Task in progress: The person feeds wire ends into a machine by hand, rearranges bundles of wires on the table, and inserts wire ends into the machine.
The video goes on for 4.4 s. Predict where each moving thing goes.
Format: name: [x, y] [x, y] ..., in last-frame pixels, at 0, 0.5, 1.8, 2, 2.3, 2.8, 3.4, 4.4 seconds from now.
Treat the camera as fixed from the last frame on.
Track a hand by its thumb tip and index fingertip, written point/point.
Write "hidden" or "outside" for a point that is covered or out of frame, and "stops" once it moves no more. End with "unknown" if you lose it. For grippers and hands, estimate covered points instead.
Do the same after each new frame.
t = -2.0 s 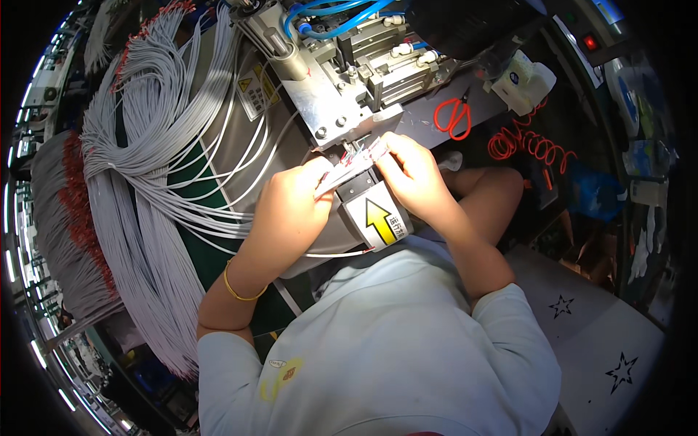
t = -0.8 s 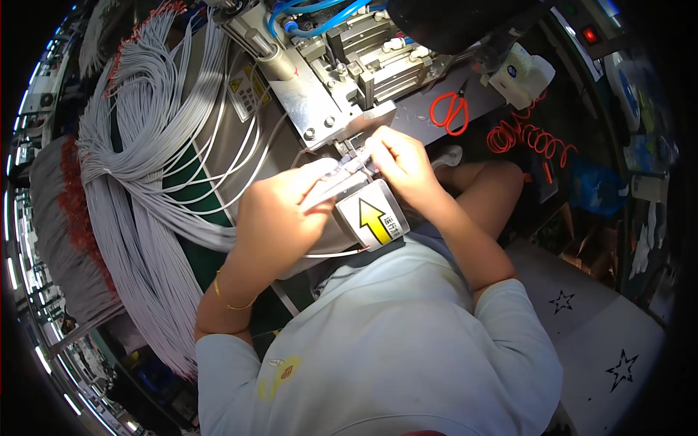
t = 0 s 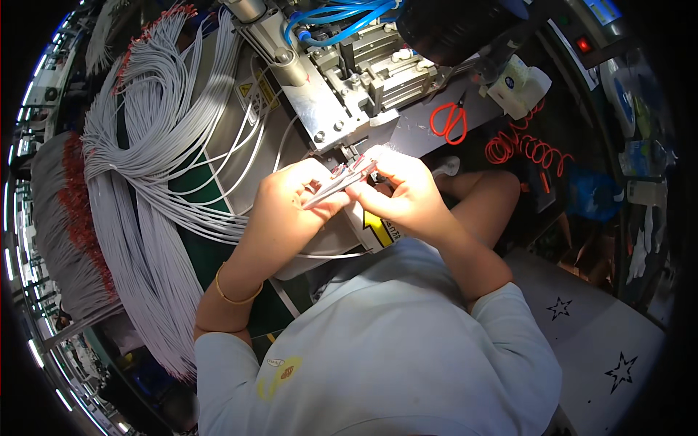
bunch of grey wires: [333, 185] [332, 185] [358, 207] [357, 206] [358, 206] [332, 174] [331, 185] [342, 183]
left hand: [343, 199]/[330, 192] [343, 197]/[339, 194] [339, 212]/[347, 186] [343, 217]/[361, 171] [346, 218]/[363, 172] [346, 189]/[347, 177] [354, 191]/[346, 194] [328, 194]/[323, 186]
right hand: [351, 189]/[351, 184] [359, 192]/[360, 184] [374, 159]/[376, 158] [374, 158]/[375, 159] [375, 152]/[378, 149] [380, 157]/[382, 153] [360, 184]/[358, 179] [373, 157]/[376, 156]

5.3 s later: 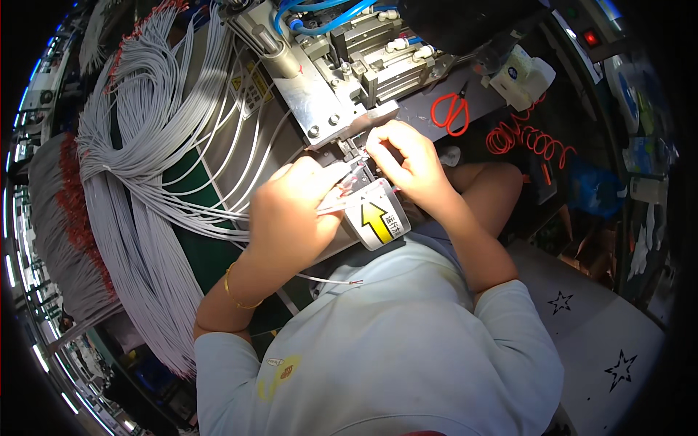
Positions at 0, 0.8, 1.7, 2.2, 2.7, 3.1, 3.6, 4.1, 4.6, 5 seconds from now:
bunch of grey wires: [340, 194] [326, 177] [329, 179] [348, 191] [332, 171] [327, 179] [324, 181] [335, 176] [354, 200] [354, 200]
left hand: [341, 199]/[345, 171] [341, 188]/[333, 188] [340, 186]/[333, 179] [336, 193]/[339, 169] [338, 194]/[335, 190] [341, 185]/[333, 178] [339, 185]/[335, 187] [331, 186]/[320, 177] [346, 207]/[354, 174] [347, 209]/[358, 169]
right hand: [373, 144]/[374, 141] [359, 176]/[359, 166] [369, 158]/[370, 159] [372, 146]/[372, 146] [374, 154]/[380, 153] [356, 175]/[354, 165] [366, 160]/[362, 159] [373, 149]/[376, 152] [373, 144]/[378, 145] [371, 145]/[373, 150]

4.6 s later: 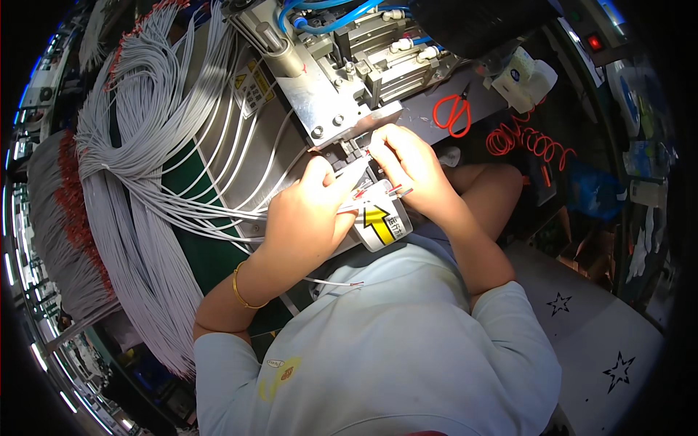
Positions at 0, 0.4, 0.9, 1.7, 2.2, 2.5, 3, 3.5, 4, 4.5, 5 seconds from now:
bunch of grey wires: [356, 202] [355, 202] [356, 201] [337, 177] [337, 182] [337, 183] [332, 175] [346, 196] [355, 203] [341, 189] [331, 180]
left hand: [347, 208]/[355, 176] [348, 210]/[360, 170] [348, 209]/[360, 169] [344, 194]/[330, 195] [353, 188]/[331, 193] [344, 196]/[333, 193] [340, 187]/[331, 186] [340, 199]/[337, 179] [350, 211]/[362, 169] [342, 193]/[346, 171] [339, 194]/[338, 183]
right hand: [374, 145]/[379, 146] [373, 146]/[374, 151] [374, 144]/[376, 144] [350, 178]/[354, 168] [350, 185]/[349, 179] [361, 186]/[363, 182] [373, 160]/[371, 160] [375, 149]/[377, 153] [373, 149]/[375, 153] [371, 160]/[371, 161] [367, 165]/[364, 166]

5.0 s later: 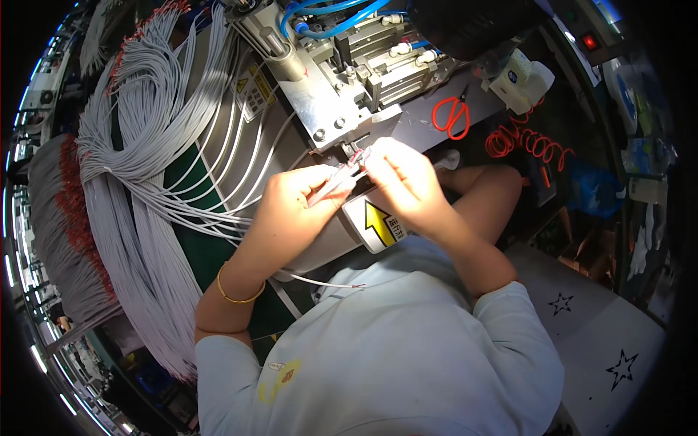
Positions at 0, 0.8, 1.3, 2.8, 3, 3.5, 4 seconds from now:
bunch of grey wires: [333, 183] [359, 195] [340, 186] [345, 198] [357, 197] [334, 176] [334, 185]
left hand: [340, 197]/[339, 186] [352, 200]/[358, 173] [351, 196]/[340, 194] [339, 204]/[344, 176] [348, 207]/[358, 169] [350, 193]/[347, 194] [342, 194]/[331, 190]
right hand: [367, 168]/[365, 169] [371, 159]/[371, 162] [363, 182]/[364, 172] [376, 150]/[378, 152] [375, 148]/[379, 150] [367, 166]/[369, 161] [356, 185]/[360, 178]

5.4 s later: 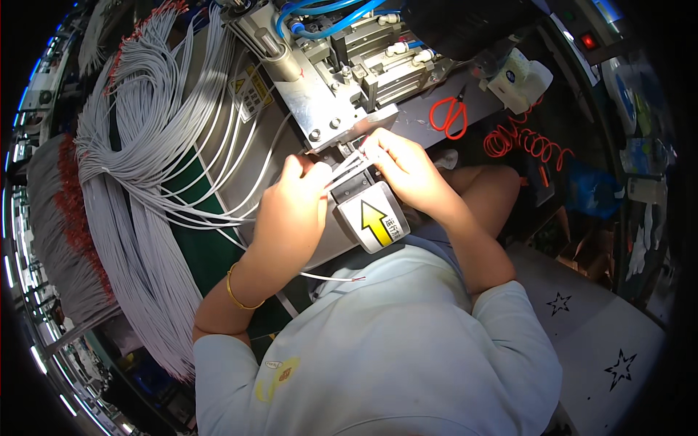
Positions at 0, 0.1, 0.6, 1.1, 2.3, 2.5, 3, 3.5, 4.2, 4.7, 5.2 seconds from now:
bunch of grey wires: [344, 174] [354, 192] [341, 172] [335, 181] [335, 178] [335, 179] [328, 180] [333, 175] [356, 193] [343, 189] [338, 188]
left hand: [327, 190]/[330, 167] [343, 205]/[350, 173] [355, 189]/[350, 178] [348, 188]/[351, 186] [348, 190]/[351, 184] [348, 189]/[350, 182] [340, 187]/[337, 185] [335, 188]/[328, 185] [357, 202]/[358, 170] [354, 198]/[352, 185] [357, 197]/[349, 199]
right hand: [370, 155]/[371, 157] [370, 155]/[371, 159] [377, 151]/[382, 147] [364, 179]/[365, 171] [361, 183]/[363, 179] [363, 179]/[362, 174] [359, 185]/[364, 178] [374, 153]/[375, 155] [371, 157]/[374, 155] [365, 178]/[366, 171] [361, 188]/[361, 182]

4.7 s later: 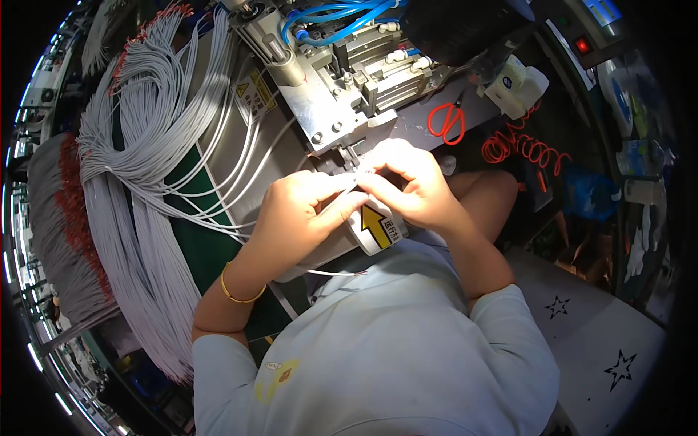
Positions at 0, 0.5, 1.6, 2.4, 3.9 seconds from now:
bunch of grey wires: [344, 191] [339, 190] [342, 175] [357, 169] [343, 181]
left hand: [355, 200]/[352, 188] [358, 199]/[350, 201] [330, 190]/[326, 185] [354, 211]/[353, 196] [342, 189]/[340, 190]
right hand: [366, 180]/[366, 174] [361, 190]/[362, 184] [371, 155]/[375, 158] [376, 155]/[380, 158] [361, 189]/[364, 182]

